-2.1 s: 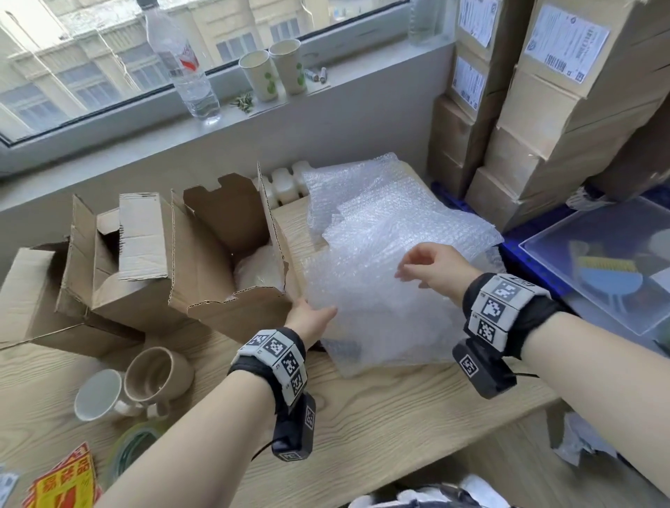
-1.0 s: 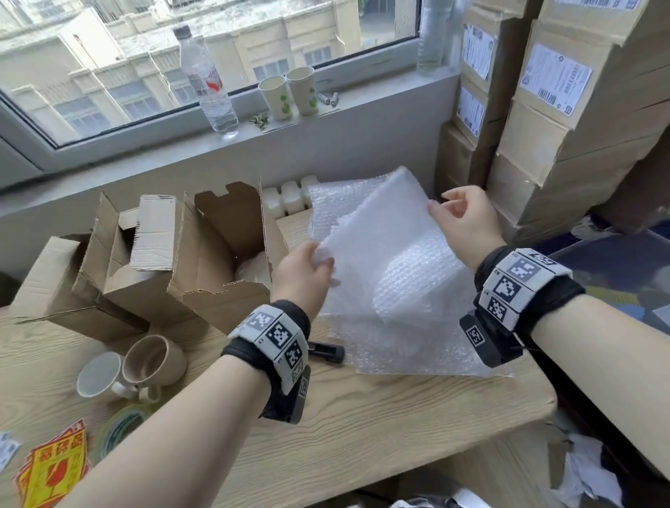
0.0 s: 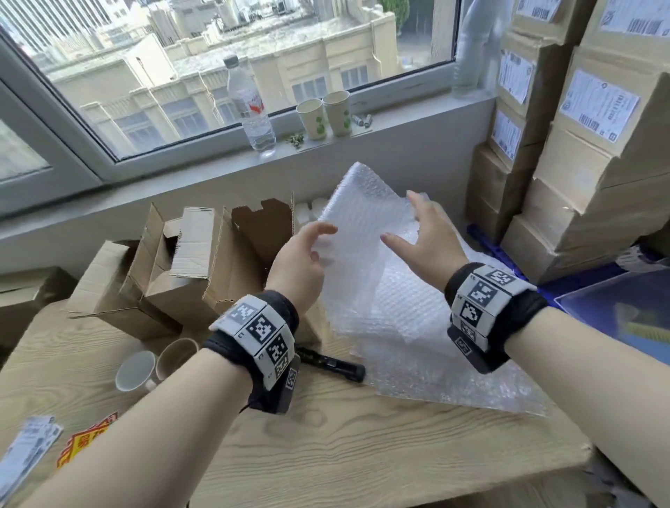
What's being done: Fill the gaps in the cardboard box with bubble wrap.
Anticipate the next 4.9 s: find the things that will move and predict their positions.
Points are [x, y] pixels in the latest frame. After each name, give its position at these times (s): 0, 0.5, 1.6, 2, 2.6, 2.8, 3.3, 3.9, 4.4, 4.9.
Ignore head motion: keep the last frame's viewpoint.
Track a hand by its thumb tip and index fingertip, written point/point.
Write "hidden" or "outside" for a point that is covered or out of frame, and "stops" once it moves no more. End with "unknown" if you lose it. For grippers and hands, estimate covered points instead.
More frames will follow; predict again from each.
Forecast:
brown cardboard box: [251, 267] [251, 267] [251, 281] [256, 276] [252, 277] [254, 280] [255, 266] stops
bubble wrap sheet: [366, 246] [253, 180] hidden hidden [267, 299] [271, 274] stops
bubble wrap sheet: [424, 304] [424, 304] [424, 304] [424, 304] [424, 304] [424, 304] [424, 304] [424, 278] [418, 278] [389, 271]
left hand: [305, 255]/[336, 226] [205, 212]/[216, 207] [232, 280]/[229, 310] [226, 314]/[223, 311] [224, 320]/[226, 306] [230, 292]/[229, 268] [330, 250]/[337, 248] [371, 273]/[374, 277] [381, 285]/[368, 285] [357, 233]/[364, 222]
right hand: [383, 232]/[409, 190] [276, 190]/[285, 196] unknown

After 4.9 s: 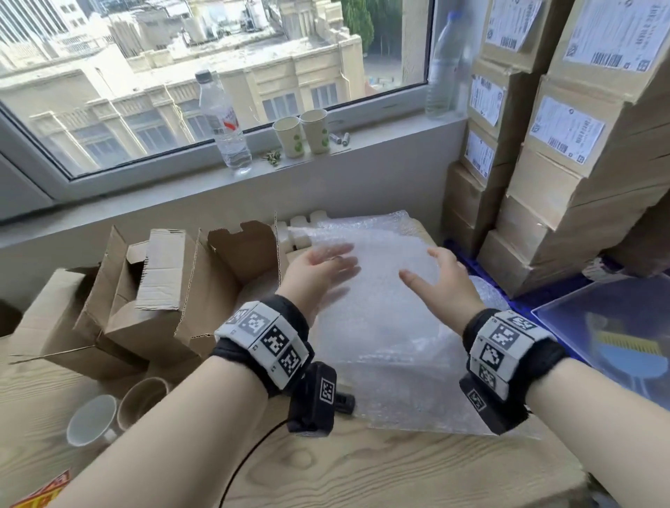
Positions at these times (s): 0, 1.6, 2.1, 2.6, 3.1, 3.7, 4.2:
brown cardboard box: [232, 293] [240, 316] [229, 308] [228, 309] [227, 287] stops
bubble wrap sheet: [377, 293] [256, 286] [265, 323] [283, 329] [254, 298] [254, 298] hidden
bubble wrap sheet: hidden [326, 285] [326, 285] [326, 285] [326, 285] [387, 301] [335, 280]
left hand: [347, 258]/[354, 247] [207, 326]/[209, 299] [208, 351]/[202, 308] [208, 352]/[201, 310] [275, 279]/[279, 269] [365, 288]/[342, 276] [306, 256]/[316, 243]
right hand: [400, 270]/[423, 248] [232, 252]/[235, 226] [230, 281]/[237, 272] [227, 336]/[244, 304] [340, 265]/[347, 265] [390, 279]/[393, 295] [352, 278]/[357, 225]

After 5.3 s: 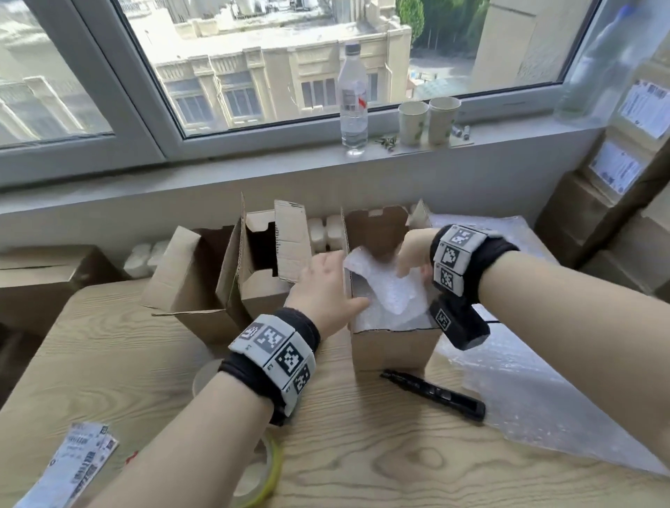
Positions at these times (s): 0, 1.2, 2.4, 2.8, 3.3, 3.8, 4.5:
brown cardboard box: [389, 304] [378, 295] [403, 289] stops
bubble wrap sheet: [389, 291] [388, 310] [392, 290] stops
bubble wrap sheet: [513, 351] [513, 351] [566, 310] [566, 283] [556, 224] [499, 198] [406, 197]
left hand: [368, 297]/[342, 247] [380, 325]/[364, 310] [545, 318]/[529, 309] [555, 310]/[529, 279] [496, 216]/[460, 225] [464, 167]/[418, 174] [348, 197]/[296, 167]
right hand: [400, 269]/[403, 251] [372, 294]/[378, 282] [558, 332]/[551, 323] [610, 253]/[597, 234] [608, 210]/[625, 199] [547, 186]/[562, 163] [458, 187]/[456, 156]

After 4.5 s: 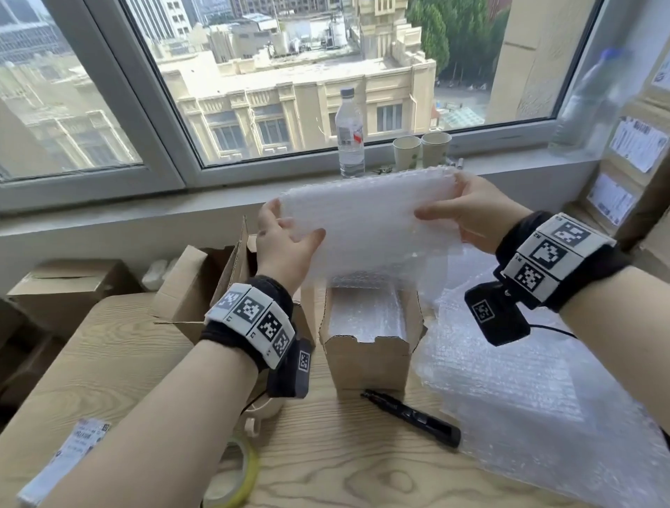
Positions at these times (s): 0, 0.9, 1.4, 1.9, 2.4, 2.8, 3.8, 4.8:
brown cardboard box: [366, 333] [372, 325] [370, 322] [371, 323] [378, 343] [383, 365] [369, 377] [370, 371]
bubble wrap sheet: [368, 225] [356, 297] [362, 310] [375, 340] stops
left hand: [318, 224]/[276, 197] [334, 307]/[325, 272] [330, 311]/[327, 274] [325, 314]/[327, 289] [375, 355]/[374, 367] [392, 385]/[393, 401] [329, 351]/[318, 355] [319, 355]/[304, 309]
right hand: [414, 217]/[417, 190] [348, 327]/[349, 313] [351, 323]/[354, 315] [378, 344]/[374, 353] [425, 351]/[405, 359] [442, 382]/[425, 392] [393, 408]/[387, 375] [408, 388]/[444, 310]

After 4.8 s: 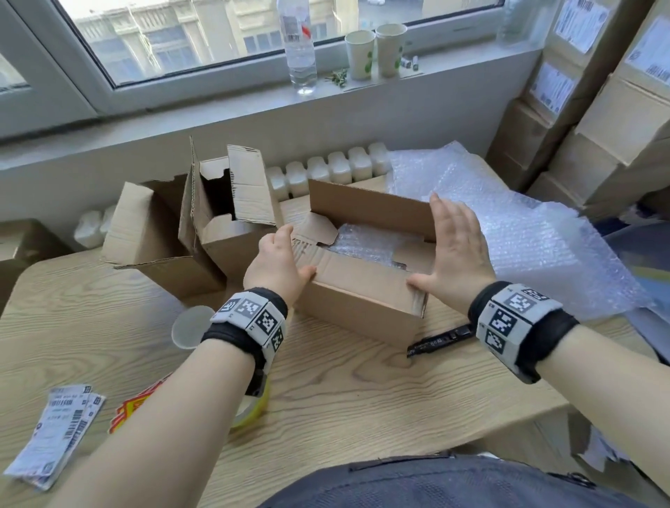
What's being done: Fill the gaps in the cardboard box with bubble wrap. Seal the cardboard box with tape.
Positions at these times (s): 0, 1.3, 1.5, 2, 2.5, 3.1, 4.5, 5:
yellowish roll of clear tape: [249, 406] [249, 406] [237, 393] [253, 382] [267, 347] [332, 310] [389, 307] [421, 338]
left hand: [313, 265]/[287, 224] [226, 308]/[237, 280] [221, 388]/[226, 370] [253, 399]/[250, 392] [246, 364]/[234, 364] [308, 286]/[308, 288] [235, 217]/[245, 219] [240, 226]/[239, 226]
right hand: [406, 274]/[434, 193] [294, 330]/[286, 298] [270, 366]/[261, 350] [274, 382]/[290, 379] [250, 363]/[252, 353] [316, 327]/[319, 321] [374, 288]/[389, 299] [407, 329]/[411, 327]

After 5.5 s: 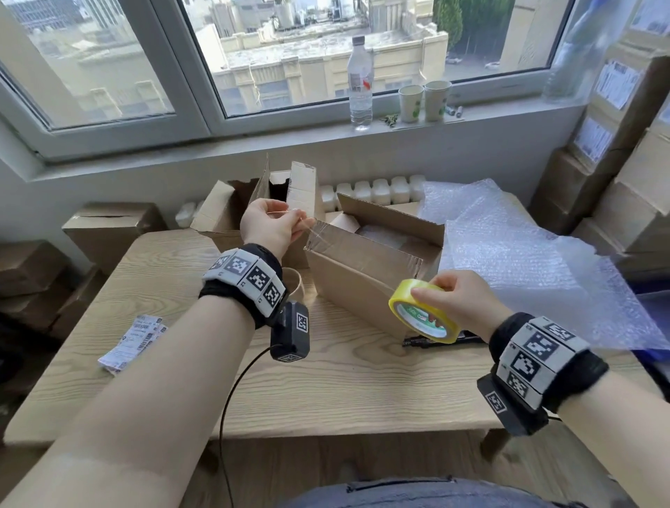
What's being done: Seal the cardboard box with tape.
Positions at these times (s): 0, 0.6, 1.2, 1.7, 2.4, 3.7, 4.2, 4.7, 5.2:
yellowish roll of clear tape: [424, 311] [448, 296] [439, 269] [434, 278] [436, 266] [433, 273] [433, 271] [429, 271] hidden
left hand: [301, 210]/[289, 206] [306, 215]/[293, 202] [309, 221]/[304, 212] [315, 216]/[313, 208] [323, 225]/[315, 209] [327, 229]/[321, 225] [327, 228]/[319, 228] stops
right hand: [410, 288]/[422, 301] [426, 265]/[442, 278] [411, 256]/[444, 268] [429, 254]/[452, 284] [419, 254]/[453, 275] [419, 261]/[449, 264] [421, 272]/[433, 273] [420, 276]/[427, 277] [427, 275]/[433, 275]

